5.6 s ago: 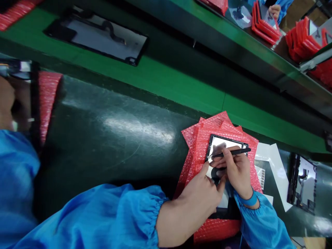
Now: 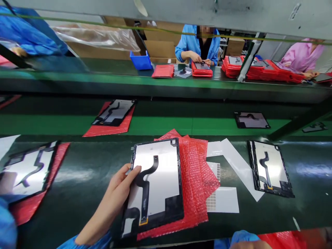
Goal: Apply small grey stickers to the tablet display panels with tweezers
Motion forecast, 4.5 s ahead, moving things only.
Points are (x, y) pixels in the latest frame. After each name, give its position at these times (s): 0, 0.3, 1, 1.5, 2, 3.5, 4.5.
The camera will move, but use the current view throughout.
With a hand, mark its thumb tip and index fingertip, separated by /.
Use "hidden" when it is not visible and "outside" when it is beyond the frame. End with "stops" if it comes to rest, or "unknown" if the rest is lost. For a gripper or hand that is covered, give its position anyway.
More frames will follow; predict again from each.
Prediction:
black tweezers: hidden (216, 167) (233, 158) (232, 159) (232, 159) (198, 158) (218, 158)
tablet display panel: (154, 185) (165, 184) (167, 182) (166, 176) stops
left hand: (144, 166)/(141, 171) (152, 166)/(147, 156) (167, 165)/(163, 147) (222, 207)/(219, 171) (222, 207)/(219, 171) (186, 192)/(188, 175) (185, 190)/(187, 171)

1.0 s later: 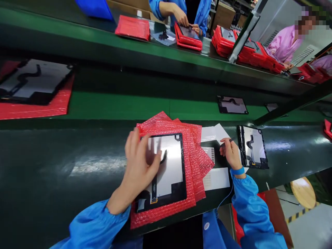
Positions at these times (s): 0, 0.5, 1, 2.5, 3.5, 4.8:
black tweezers: (226, 142) (225, 143) (225, 143) (195, 145) (216, 144) (223, 166)
left hand: (161, 153)/(154, 134) (216, 185)/(212, 155) (216, 185)/(212, 155) (183, 177)/(184, 161) (182, 176)/(182, 157) (203, 208)/(205, 180)
right hand: (226, 139)/(221, 142) (222, 142)/(220, 144) (222, 141)/(220, 144) (192, 141)/(192, 147) (215, 140)/(211, 145) (219, 164)/(218, 168)

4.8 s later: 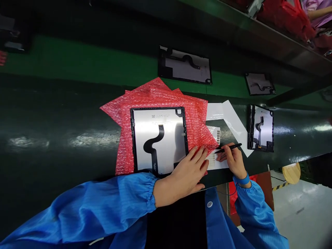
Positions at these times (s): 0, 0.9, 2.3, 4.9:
black tweezers: (228, 148) (157, 118) (168, 119) hidden
tablet display panel: (185, 66) (185, 66) (185, 66) (163, 145)
left hand: (205, 185)/(208, 160) (172, 169)/(178, 149) (146, 149)/(143, 151) (184, 174)/(186, 190)
right hand: (225, 146)/(223, 149) (143, 113)/(152, 122) (159, 114)/(162, 123) unknown

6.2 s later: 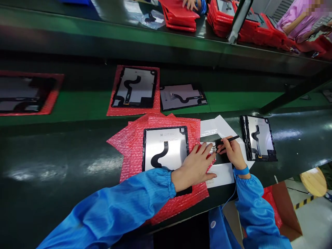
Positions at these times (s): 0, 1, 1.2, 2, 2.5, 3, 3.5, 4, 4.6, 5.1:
black tweezers: (227, 140) (202, 137) (202, 137) (201, 138) (230, 150) (226, 167) (225, 164) (203, 144) (163, 136) (162, 136)
left hand: (216, 176)/(214, 153) (189, 172)/(187, 154) (189, 172)/(187, 154) (189, 171)/(187, 151) (189, 169)/(186, 148) (206, 206)/(206, 179) (205, 207)/(205, 177) (183, 198)/(182, 173) (178, 181)/(176, 164) (175, 177)/(175, 166)
right hand: (223, 138)/(222, 141) (197, 135)/(197, 140) (196, 135)/(197, 141) (196, 135)/(196, 141) (228, 147)/(225, 151) (220, 166)/(219, 168) (222, 162)/(221, 166) (199, 139)/(199, 145) (154, 132)/(160, 139) (153, 132)/(160, 139)

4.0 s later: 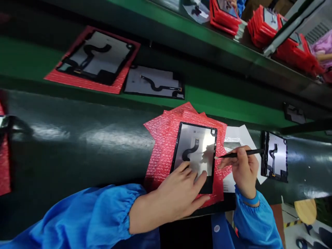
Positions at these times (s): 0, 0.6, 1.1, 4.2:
black tweezers: (240, 154) (198, 135) (197, 134) (250, 163)
left hand: (206, 197)/(206, 173) (197, 178)/(198, 162) (196, 175)/(196, 164) (114, 42)/(108, 38)
right hand: (238, 148)/(233, 153) (192, 129)/(193, 136) (191, 129)/(191, 136) (254, 159)/(245, 158)

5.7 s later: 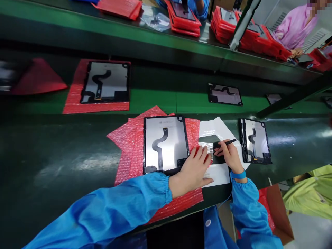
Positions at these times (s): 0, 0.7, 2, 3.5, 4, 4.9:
black tweezers: (225, 143) (214, 141) (197, 125) (197, 126) (214, 129) (222, 166)
left hand: (212, 181)/(212, 156) (209, 195)/(205, 178) (189, 155)/(185, 140) (189, 157)/(185, 139) (188, 155)/(184, 137) (206, 208)/(206, 178)
right hand: (221, 141)/(219, 144) (213, 138)/(211, 142) (194, 121)/(195, 128) (194, 121)/(194, 128) (215, 124)/(213, 130) (217, 165)/(216, 167)

